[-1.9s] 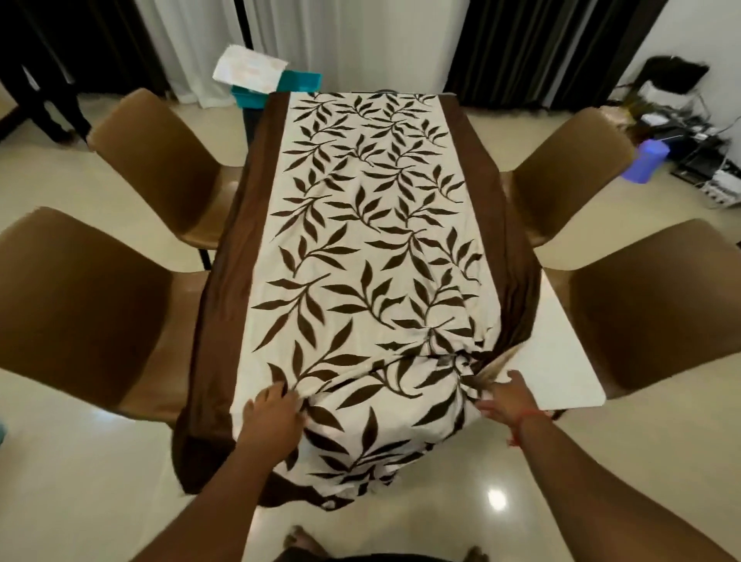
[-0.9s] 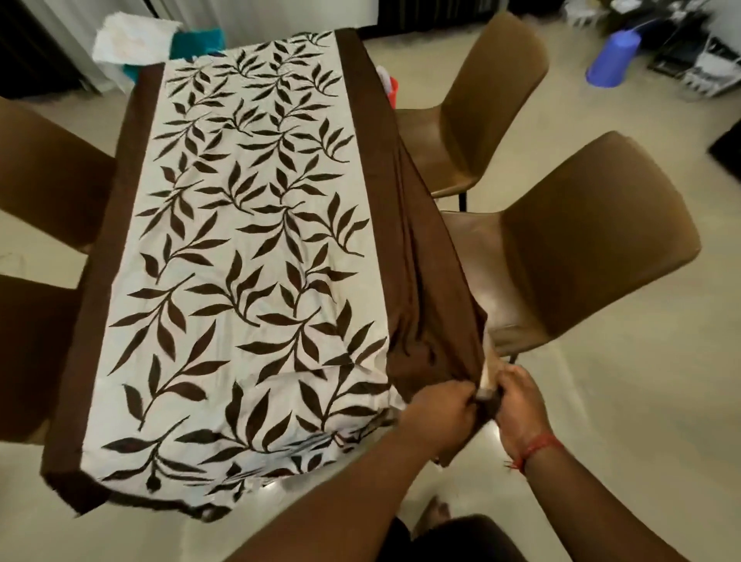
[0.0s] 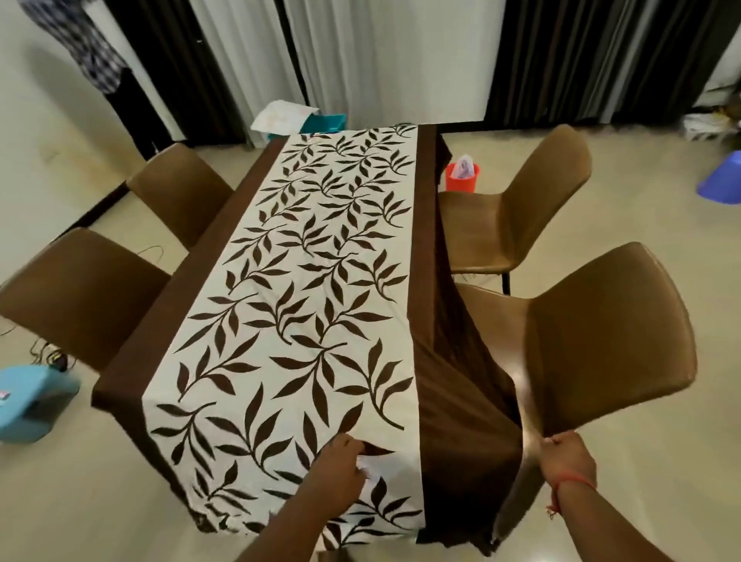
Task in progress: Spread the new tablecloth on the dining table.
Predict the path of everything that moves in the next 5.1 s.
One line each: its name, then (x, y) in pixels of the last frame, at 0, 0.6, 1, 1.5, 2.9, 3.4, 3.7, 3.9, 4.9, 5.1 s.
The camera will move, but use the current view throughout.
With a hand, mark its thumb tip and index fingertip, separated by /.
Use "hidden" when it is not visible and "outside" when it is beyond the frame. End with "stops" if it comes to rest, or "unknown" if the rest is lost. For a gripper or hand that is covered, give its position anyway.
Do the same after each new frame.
brown and white leaf-print tablecloth: (318, 284) (308, 272) (294, 247) stops
left hand: (365, 465)/(366, 445) (263, 408)/(253, 392) (171, 371)/(162, 354) (152, 373)/(153, 364) (161, 373)/(154, 355) (252, 380)/(252, 350) (255, 384)/(252, 349) (257, 385)/(252, 349) (73, 427)/(73, 401) outside
right hand: (544, 442)/(548, 447) (383, 402)/(387, 379) (281, 374)/(298, 347) (255, 372)/(275, 342) (263, 379)/(281, 351) (338, 386)/(360, 361) (343, 406)/(361, 376) (358, 418)/(362, 381) (172, 411)/(182, 388) (47, 430)/(59, 404)

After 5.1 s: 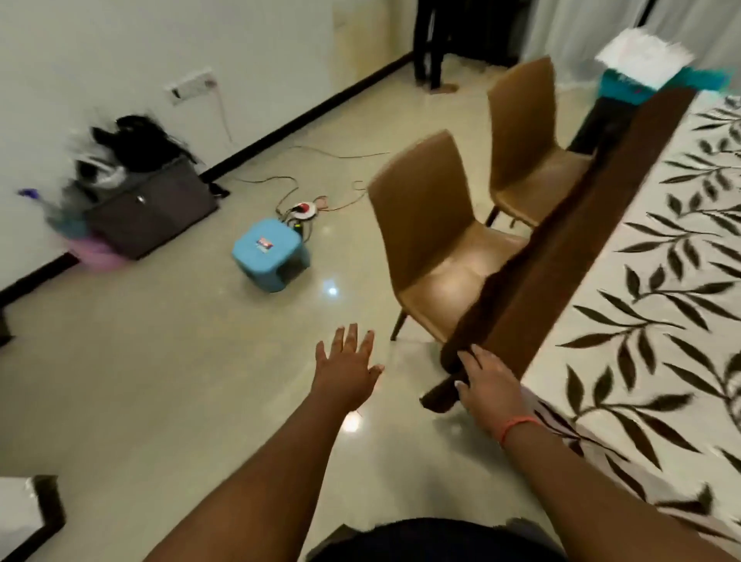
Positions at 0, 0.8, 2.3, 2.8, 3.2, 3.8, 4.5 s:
left hand: (381, 360)/(369, 326) (240, 236)/(225, 227) (458, 41)/(467, 36) (554, 23)/(565, 24) (638, 34)/(660, 34) (722, 62)/outside outside
right hand: (460, 385)/(462, 354) (267, 222)/(273, 209) (472, 35)/(493, 45) (566, 30)/(584, 44) (647, 37)/(663, 53) (702, 77)/(706, 97) (740, 110)/(712, 123)

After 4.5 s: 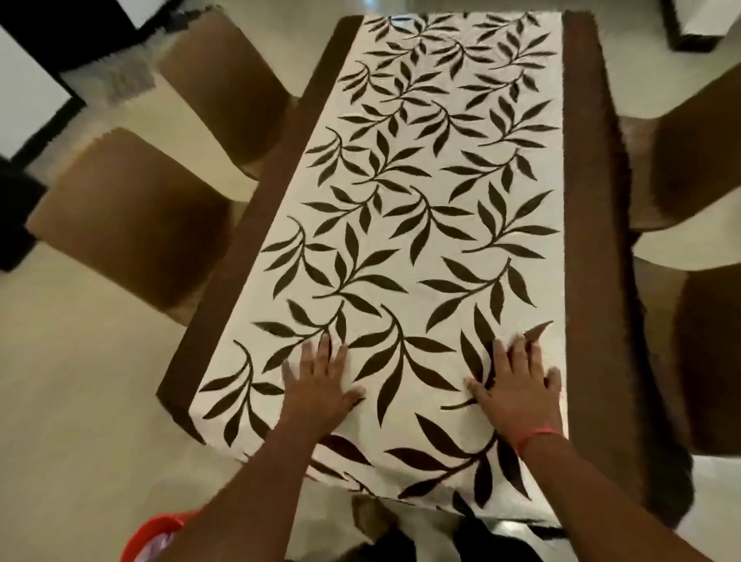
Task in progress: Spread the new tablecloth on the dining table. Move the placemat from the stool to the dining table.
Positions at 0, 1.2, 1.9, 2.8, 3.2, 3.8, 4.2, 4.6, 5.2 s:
left hand: (363, 384)/(339, 342) (350, 416)/(329, 371) (343, 427)/(324, 379) (545, 405)/(518, 357) (566, 454)/(539, 386) (611, 413)/(544, 362) outside/(640, 506) outside outside
right hand: (471, 373)/(499, 338) (462, 421)/(499, 379) (456, 431)/(493, 388) (596, 402)/(611, 353) (608, 410)/(606, 360) (642, 382)/(632, 324) outside/(684, 386) outside outside

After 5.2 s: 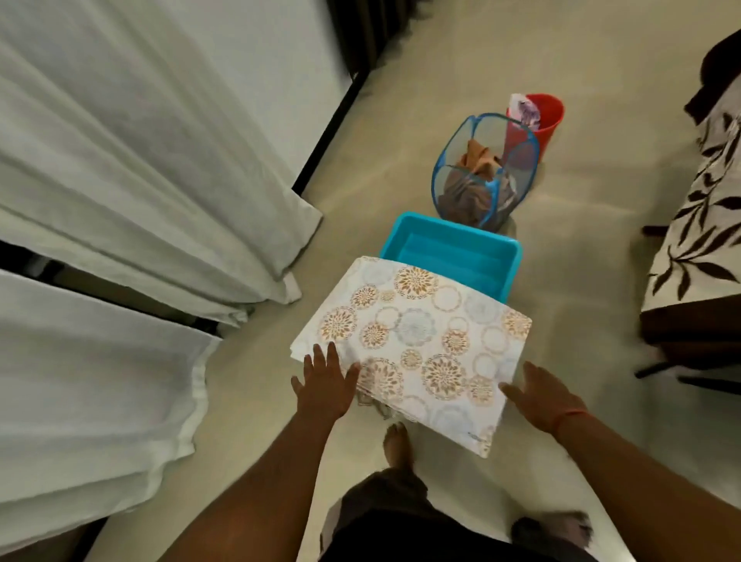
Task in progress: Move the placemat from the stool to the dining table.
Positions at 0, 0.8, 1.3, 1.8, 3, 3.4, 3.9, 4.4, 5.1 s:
stack of white floral placemats: (417, 345) (405, 335) (492, 300) outside outside outside outside outside outside
left hand: (355, 363)/(330, 343) (318, 313)/(309, 320) (375, 274)/(377, 263) (684, 273)/(672, 249) outside outside outside outside outside
right hand: (497, 382)/(518, 369) (488, 361)/(494, 369) (625, 339)/(628, 329) outside outside outside outside outside outside

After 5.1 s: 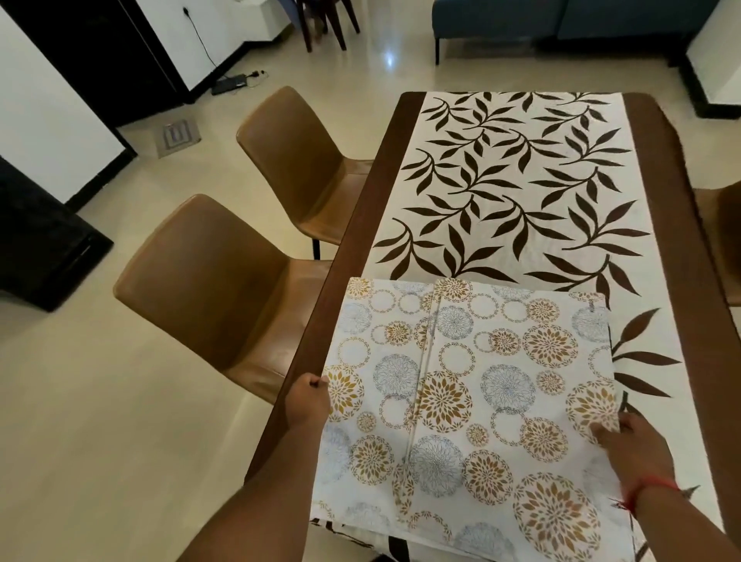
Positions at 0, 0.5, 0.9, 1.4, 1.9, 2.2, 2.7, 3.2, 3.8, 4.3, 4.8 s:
stack of white floral placemats: (509, 411) (501, 408) (510, 422) (513, 429) (450, 419) (451, 410) (434, 406) (321, 343) (310, 353) (314, 364) (272, 382)
white floral placemat: (370, 400) (368, 397) (376, 374) (376, 374) (376, 374) (376, 374) (376, 374) (376, 374) (376, 374) (431, 413) (408, 407)
white floral placemat: hidden hidden hidden hidden (579, 435) (586, 437) (589, 440) (607, 430) (594, 437) (607, 445) (607, 445)
left hand: (323, 376)/(322, 388) (315, 372)/(319, 370) (420, 370)/(412, 391) (428, 382)/(427, 379) (423, 384)/(415, 381) (420, 379)/(413, 378) (382, 374)/(375, 373) (245, 334)/(253, 336) (243, 330)/(251, 335) (241, 336)/(250, 342) (183, 377)/(195, 379)
right hand: (596, 428)/(601, 423) (587, 425)/(593, 418) (597, 437)/(600, 429) (613, 442)/(615, 431) (689, 456)/(684, 446) (700, 458)/(688, 445) (714, 465)/(708, 459) (524, 438)/(546, 408) (509, 472)/(515, 428) (469, 451)/(486, 434) (447, 440)/(476, 428)

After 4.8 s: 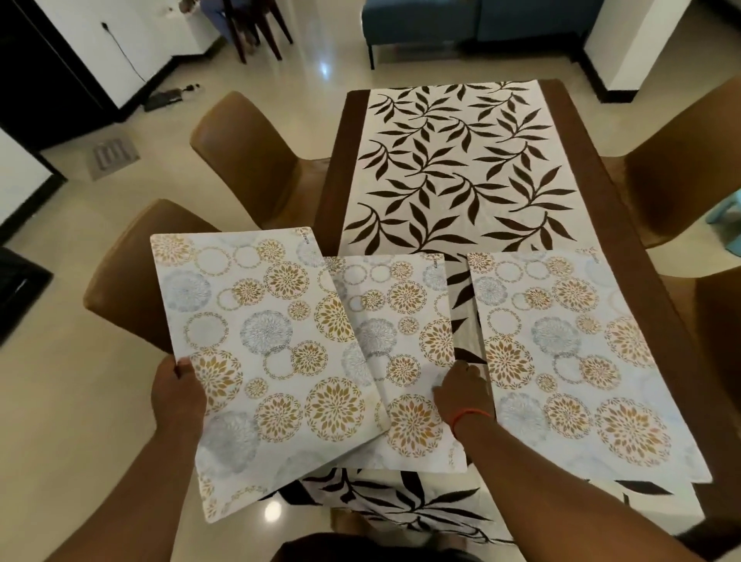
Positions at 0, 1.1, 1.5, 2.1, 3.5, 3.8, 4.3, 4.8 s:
stack of white floral placemats: (269, 357) (99, 327) outside outside (212, 57) (268, 39) (343, 44) (403, 73)
white floral placemat: (399, 353) (369, 319) stops
left hand: (181, 360)/(193, 363) (15, 349)/(33, 347) outside outside (189, 51)/(193, 52) (253, 33)/(256, 34) (346, 31)/(347, 32) (427, 57)/(430, 60)
right hand: (436, 383)/(459, 368) (159, 308)/(159, 301) outside outside (229, 64)/(234, 61) (277, 49)/(282, 47) (335, 61)/(338, 57) (381, 86)/(385, 88)

